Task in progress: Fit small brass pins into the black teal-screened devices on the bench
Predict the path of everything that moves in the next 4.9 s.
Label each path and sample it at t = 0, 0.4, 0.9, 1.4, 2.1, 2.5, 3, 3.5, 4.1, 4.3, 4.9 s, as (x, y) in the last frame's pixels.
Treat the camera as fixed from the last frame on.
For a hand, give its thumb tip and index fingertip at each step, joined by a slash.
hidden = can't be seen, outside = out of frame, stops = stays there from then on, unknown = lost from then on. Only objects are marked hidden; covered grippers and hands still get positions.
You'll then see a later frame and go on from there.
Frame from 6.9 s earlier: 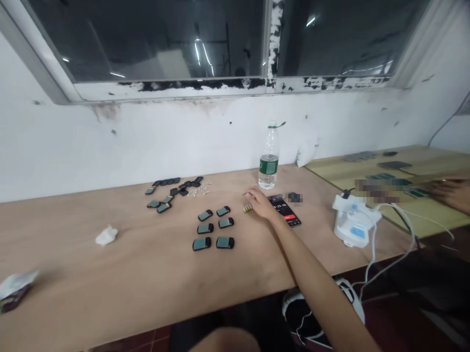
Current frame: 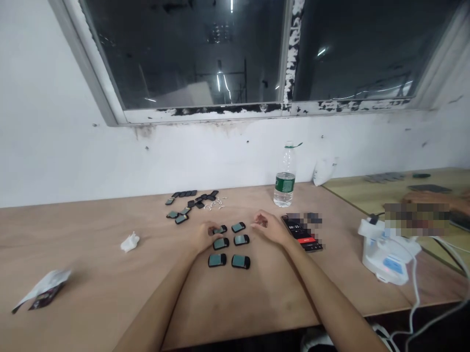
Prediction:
black teal-screened device: (219, 230) (230, 237) (232, 240) (233, 236) (218, 229) hidden hidden hidden hidden hidden hidden
small brass pin: (253, 223) (241, 228) (238, 234) (238, 233) (222, 228) hidden hidden hidden hidden hidden hidden
small brass pin: hidden hidden hidden hidden hidden hidden (254, 223) (250, 224) (247, 222) (246, 223) (242, 229)
left hand: (223, 234)/(220, 231) (231, 240)/(232, 236) (236, 244)/(236, 239) (233, 240)/(235, 237) (223, 232)/(219, 229) (238, 229)/(237, 227) (236, 230)/(237, 226) (240, 232)/(243, 230) (241, 228)/(241, 226) (242, 229)/(241, 225) (240, 231)/(238, 230)
right hand: (252, 225)/(255, 224) (240, 228)/(245, 228) (236, 232)/(239, 233) (236, 241)/(236, 232) (266, 230)/(256, 226) (264, 229)/(256, 224) (256, 229)/(252, 224) (250, 226)/(247, 220) (245, 232)/(243, 218) (246, 229)/(243, 219) (265, 225)/(259, 222)

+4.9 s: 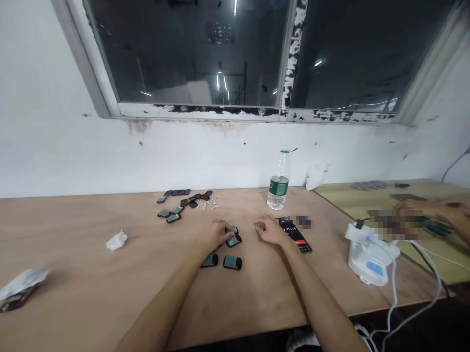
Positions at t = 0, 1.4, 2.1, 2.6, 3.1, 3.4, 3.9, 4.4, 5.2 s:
black teal-screened device: (234, 241) (235, 239) (237, 233) (238, 231) (237, 230) (238, 231) (236, 231) (235, 229) (236, 241)
small brass pin: hidden (242, 232) (241, 231) (250, 236) (250, 233) (248, 222) (240, 228) (240, 227) (240, 240)
left hand: (233, 233)/(232, 232) (234, 248)/(231, 244) (236, 237)/(241, 228) (238, 235)/(239, 232) (237, 235)/(236, 232) (237, 236)/(236, 233) (236, 236)/(235, 233) (235, 234)/(231, 233) (237, 247)/(231, 247)
right hand: (258, 227)/(252, 224) (242, 237)/(239, 231) (240, 229)/(236, 223) (248, 222)/(243, 223) (252, 235)/(249, 235) (249, 221)/(246, 222) (240, 227)/(240, 228) (238, 233)/(238, 226) (262, 227)/(258, 225)

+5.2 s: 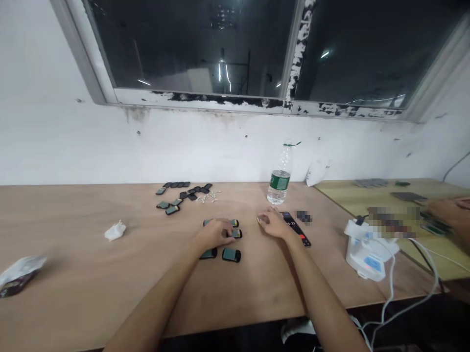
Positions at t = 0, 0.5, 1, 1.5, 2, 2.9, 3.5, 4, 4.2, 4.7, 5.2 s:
black teal-screened device: hidden (215, 236) (215, 236) (223, 229) (227, 230) (219, 231) (215, 236) stops
black teal-screened device: (209, 253) (209, 253) (209, 253) (209, 253) (209, 253) (209, 253) (209, 253) (210, 253) (218, 245) (225, 237) (225, 237)
small brass pin: hidden (251, 224) (251, 221) (234, 223) (232, 227) (224, 230) (221, 235) stops
small brass pin: hidden hidden hidden hidden hidden hidden (254, 224) (243, 222) (237, 228) (229, 236) (251, 257)
left hand: (236, 240)/(230, 239) (217, 236)/(215, 237) (215, 245)/(213, 238) (219, 235)/(223, 231) (224, 236)/(228, 233) (218, 237)/(217, 234) (209, 247)/(206, 241) (208, 265)/(209, 255) (215, 254)/(217, 250) (220, 242)/(223, 242) (222, 241)/(223, 241)
right hand: (261, 221)/(257, 219) (251, 226)/(253, 223) (253, 226)/(252, 223) (233, 228)/(236, 223) (232, 227)/(233, 225) (260, 219)/(252, 213) (263, 230)/(252, 226) (243, 225)/(242, 222) (236, 232)/(235, 227) (231, 233)/(231, 230) (249, 256)/(245, 251)

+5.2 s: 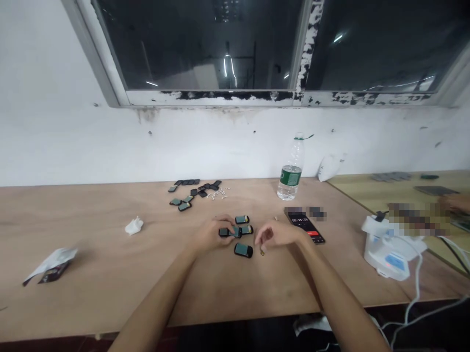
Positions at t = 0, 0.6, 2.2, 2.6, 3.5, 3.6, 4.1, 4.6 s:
black teal-screened device: (235, 233) (229, 222) (227, 232) hidden hidden hidden (220, 249) (220, 249)
black teal-screened device: (243, 250) (243, 250) (243, 250) (243, 250) (244, 248) (245, 246) (238, 231) (240, 226)
small brass pin: (261, 252) (251, 220) (231, 232) hidden hidden hidden hidden hidden
small brass pin: (275, 218) (275, 218) (275, 218) (272, 220) (262, 227) (259, 231) (244, 228) (245, 226)
left hand: (233, 236)/(234, 237) (231, 227)/(230, 224) (230, 238)/(223, 234) unknown
right hand: (260, 251)/(255, 246) (251, 226)/(248, 223) (244, 223)/(239, 221) (273, 218)/(269, 218) (263, 228)/(261, 229) (256, 228)/(255, 229) (242, 224)/(242, 223) (244, 230)/(240, 222)

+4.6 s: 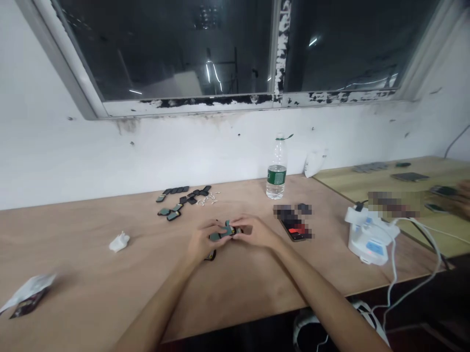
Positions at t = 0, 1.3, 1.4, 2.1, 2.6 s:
black teal-screened device: (210, 256) (213, 254) (216, 253) stops
black teal-screened device: (230, 230) (237, 252) (238, 251) (238, 246) (238, 246)
small brass pin: (234, 230) hidden hidden (243, 244) (243, 244)
left hand: (229, 236)/(226, 234) (220, 257)/(222, 224) (223, 255)/(224, 225) (217, 231)/(222, 225) (218, 223)/(213, 224)
right hand: (233, 234)/(229, 226) (233, 253)/(227, 231) (235, 253)/(228, 233) (236, 231)/(232, 229) (238, 214)/(235, 215)

